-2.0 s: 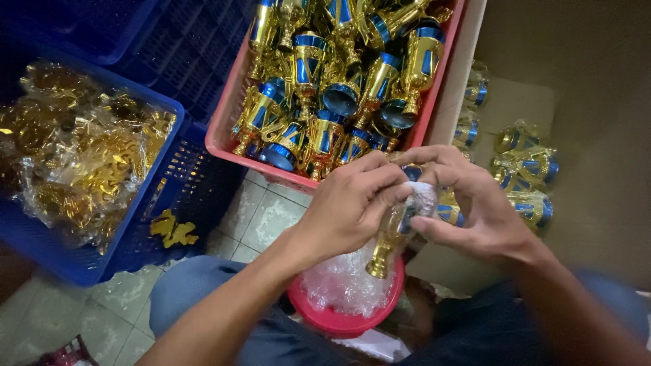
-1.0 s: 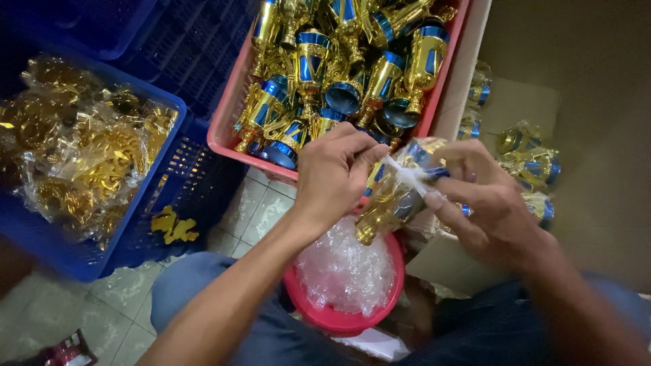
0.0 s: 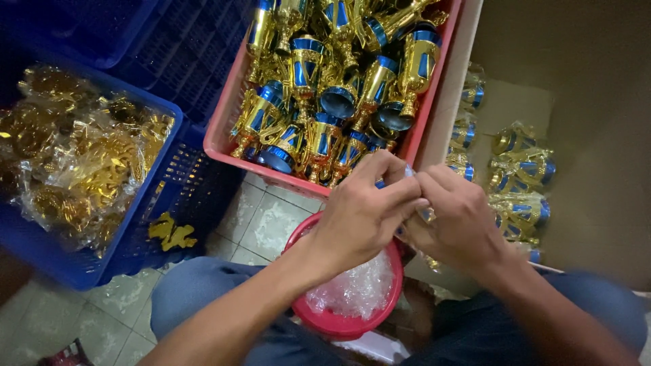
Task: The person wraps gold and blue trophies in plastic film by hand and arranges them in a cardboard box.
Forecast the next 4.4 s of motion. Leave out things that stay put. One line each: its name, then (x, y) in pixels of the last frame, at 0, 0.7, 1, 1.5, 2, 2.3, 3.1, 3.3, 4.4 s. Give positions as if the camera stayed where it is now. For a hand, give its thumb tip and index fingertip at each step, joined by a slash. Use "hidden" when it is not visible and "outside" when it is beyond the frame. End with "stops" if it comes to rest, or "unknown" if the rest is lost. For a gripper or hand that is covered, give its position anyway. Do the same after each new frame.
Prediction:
gold and blue trophy wrapped in plastic: (412, 208) (405, 221) (408, 204) (413, 210) (416, 200) (407, 199) (411, 203) (398, 198) (419, 219)
left hand: (423, 199)/(415, 194) (401, 187)/(407, 187) (397, 183)/(408, 176) (413, 190)/(416, 189) (411, 174)/(412, 179) (413, 178)/(413, 181) (406, 181)/(406, 187) (404, 183)/(403, 189) (349, 159)/(361, 164)
right hand: (406, 206)/(414, 208) (398, 214)/(398, 206) (419, 185)/(414, 198) (423, 181)/(418, 198) (420, 180)/(416, 181) (415, 180)/(414, 174) (405, 194)/(420, 188) (407, 192)/(417, 196) (446, 229)/(422, 142)

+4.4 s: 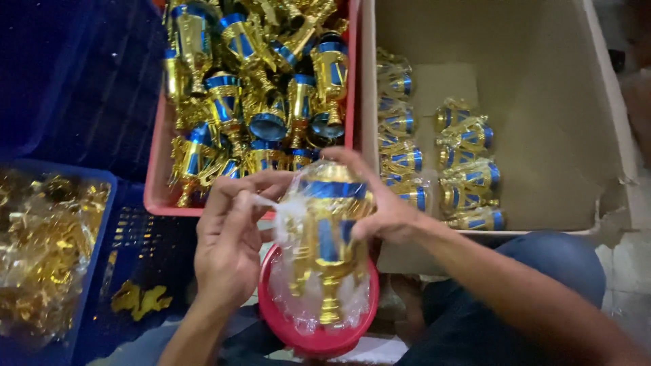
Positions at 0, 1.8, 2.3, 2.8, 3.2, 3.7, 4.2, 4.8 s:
gold and blue trophy wrapped in plastic: (331, 232) hidden (460, 102) (458, 87) hidden hidden hidden (444, 87)
clear plastic bag: hidden hidden hidden hidden hidden hidden (347, 210) (363, 197)

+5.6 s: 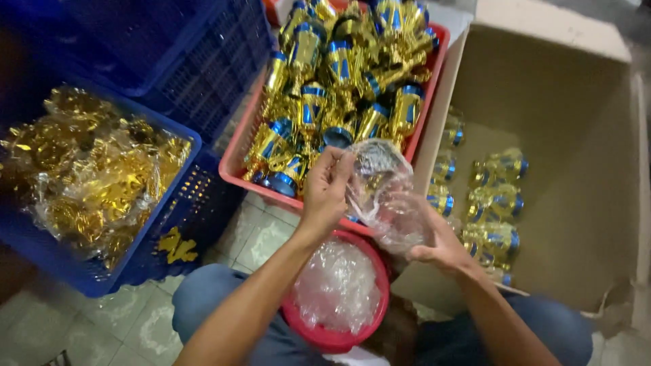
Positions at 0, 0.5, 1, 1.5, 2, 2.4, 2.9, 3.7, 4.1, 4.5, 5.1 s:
clear plastic bag: (387, 195) (375, 189) (425, 202) (442, 222) (438, 226) (430, 232) (403, 185) (380, 207) (364, 212) (391, 228) (379, 238)
left hand: (350, 155)/(357, 169) (374, 183)/(380, 185) (432, 245)/(425, 240) (424, 269)/(413, 266) (398, 198)/(395, 218) (386, 190)/(390, 200) (325, 155)/(333, 162) (321, 169)/(322, 177) (399, 252)/(378, 220) (365, 235)/(362, 225) (387, 250)/(393, 242)
right hand: (405, 257)/(396, 191) (413, 226)/(409, 220) (389, 227)/(421, 194) (391, 207)/(473, 156) (382, 222)/(454, 149) (376, 243)/(438, 147) (401, 264)/(455, 157) (457, 176)/(456, 179) (406, 205)/(407, 202) (425, 197)/(421, 188) (446, 82)/(444, 77)

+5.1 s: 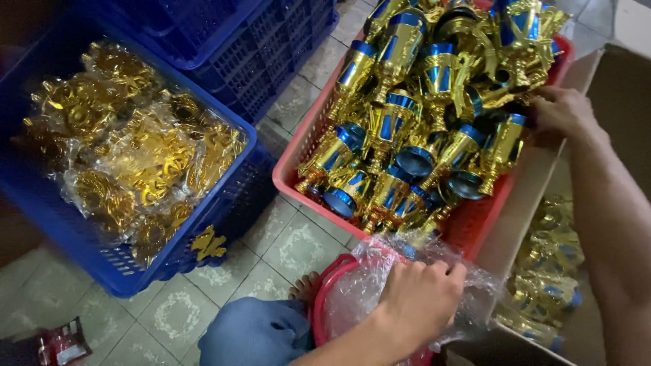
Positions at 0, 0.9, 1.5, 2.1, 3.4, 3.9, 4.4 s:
gold and blue trophy cup: (503, 145) (499, 146) (503, 147) (616, 172) hidden hidden outside
clear plastic bag: (432, 277) (430, 271) (430, 271) (505, 340) hidden hidden hidden
round gold trophy lid: hidden hidden hidden hidden hidden (514, 136) (567, 141)
left hand: (441, 294)/(449, 286) (455, 288)/(450, 294) (446, 288)/(448, 296) (504, 337)/(499, 326) unknown
right hand: (537, 100)/(532, 93) (486, 128)/(508, 117) (503, 123)/(507, 122) (639, 160)/(650, 142) (629, 222)/(621, 219) (502, 139)/(509, 130) (579, 149)/(593, 151)

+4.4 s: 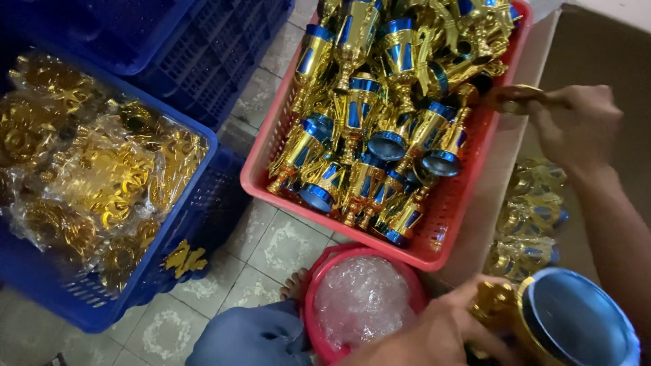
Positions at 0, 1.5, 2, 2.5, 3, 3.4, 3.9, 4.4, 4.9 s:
gold and blue trophy cup: (539, 315) (474, 226) (480, 234) (493, 224) (506, 212) (518, 202) (455, 211) (471, 190) (442, 208)
clear plastic bag: hidden (500, 319) (512, 332) (498, 257) (453, 221) (429, 188) (432, 208) (420, 175) (411, 182)
round gold trophy lid: (524, 97) (512, 214) (518, 215) (540, 212) (565, 208) (588, 205) (486, 220) (531, 198) (464, 215)
left hand: outside (464, 279)/(464, 273) (474, 285)/(466, 276) (448, 205)/(434, 212) (429, 189)/(421, 202) (453, 218)/(448, 212) (413, 181)/(410, 191) (453, 235)/(443, 242) (428, 187)/(424, 194)
right hand: (536, 103)/(548, 102) (527, 250)/(525, 195) (520, 270)/(521, 192) unknown

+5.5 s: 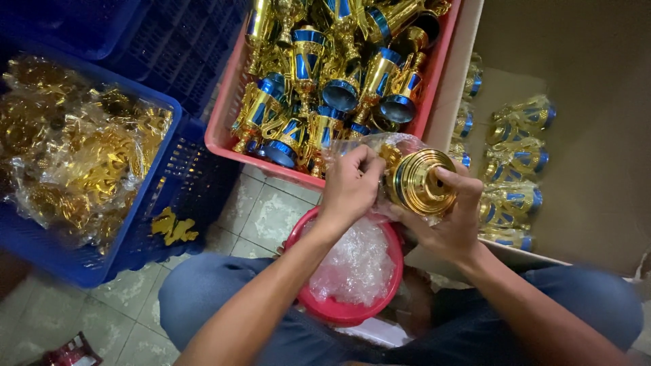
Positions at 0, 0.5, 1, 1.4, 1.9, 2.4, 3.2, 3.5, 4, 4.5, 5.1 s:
gold and blue trophy cup: (405, 177) (400, 168) (390, 175) (384, 174) (382, 176) (384, 203) (383, 231) (389, 276) (497, 299) (412, 233) (403, 225)
clear plastic bag: (376, 163) (386, 163) (394, 167) (387, 163) (398, 171) (419, 217) (399, 232) (409, 275) (485, 295) (430, 233) (411, 227)
round gold trophy lid: (427, 182) (438, 164) (417, 169) (395, 172) (386, 162) (384, 174) (380, 194) (393, 233) (511, 248) (442, 189) (414, 191)
left hand: (383, 162)/(382, 174) (433, 200)/(419, 205) (460, 206)/(455, 201) (432, 188)/(431, 182) (429, 190)/(433, 183) (401, 184)/(410, 178) (321, 227)/(340, 219) (340, 245)/(346, 252) (397, 244)/(385, 236) (415, 159)/(406, 168) (439, 235)/(444, 219)
right hand: (389, 208)/(440, 170) (413, 191)/(439, 148) (426, 186)/(418, 179) (395, 217)/(414, 189) (395, 215)/(408, 201) (406, 224)/(449, 191) (477, 224)/(460, 212) (489, 267)/(509, 275) (599, 249)/(552, 245) (514, 172)/(503, 196) (443, 208)/(442, 236)

